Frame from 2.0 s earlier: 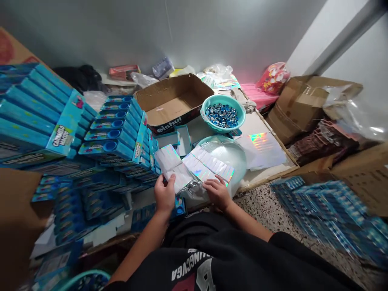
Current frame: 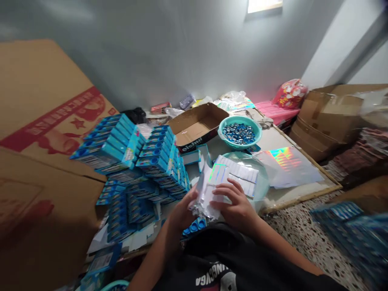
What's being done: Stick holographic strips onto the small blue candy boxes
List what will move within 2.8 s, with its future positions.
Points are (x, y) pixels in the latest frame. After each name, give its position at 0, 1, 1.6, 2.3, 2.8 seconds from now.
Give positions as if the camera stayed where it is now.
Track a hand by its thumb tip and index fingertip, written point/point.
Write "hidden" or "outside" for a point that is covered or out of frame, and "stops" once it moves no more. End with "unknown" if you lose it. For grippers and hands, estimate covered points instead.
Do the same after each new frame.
bundle of white-backed holographic strips: (205, 194) (172, 216) (175, 222) (166, 249) (124, 284)
left hand: (203, 189)/(208, 183) (170, 217)/(176, 208) (179, 220)/(174, 210) (155, 239)/(162, 215) (106, 265)/(121, 271)
right hand: (220, 203)/(211, 207) (186, 199)/(173, 197) (170, 214)/(182, 223) (163, 244)/(187, 236) (124, 262)/(135, 252)

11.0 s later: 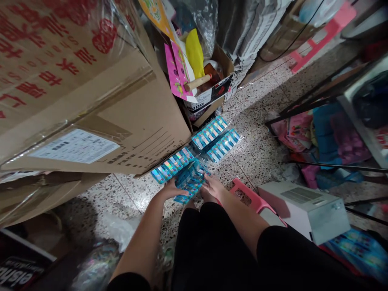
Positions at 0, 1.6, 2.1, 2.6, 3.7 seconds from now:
stack of blue candy boxes with holographic strips: (191, 180) outside outside outside outside

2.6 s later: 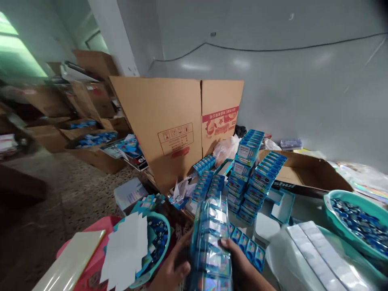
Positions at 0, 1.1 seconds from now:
stack of blue candy boxes with holographic strips: (211, 242) (202, 185)
left hand: (185, 257)/(192, 230) (168, 161)/(160, 163)

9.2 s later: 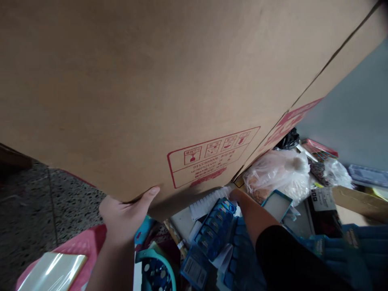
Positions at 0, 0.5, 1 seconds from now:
large flattened cardboard box with red print: (176, 93) (173, 102) (177, 102)

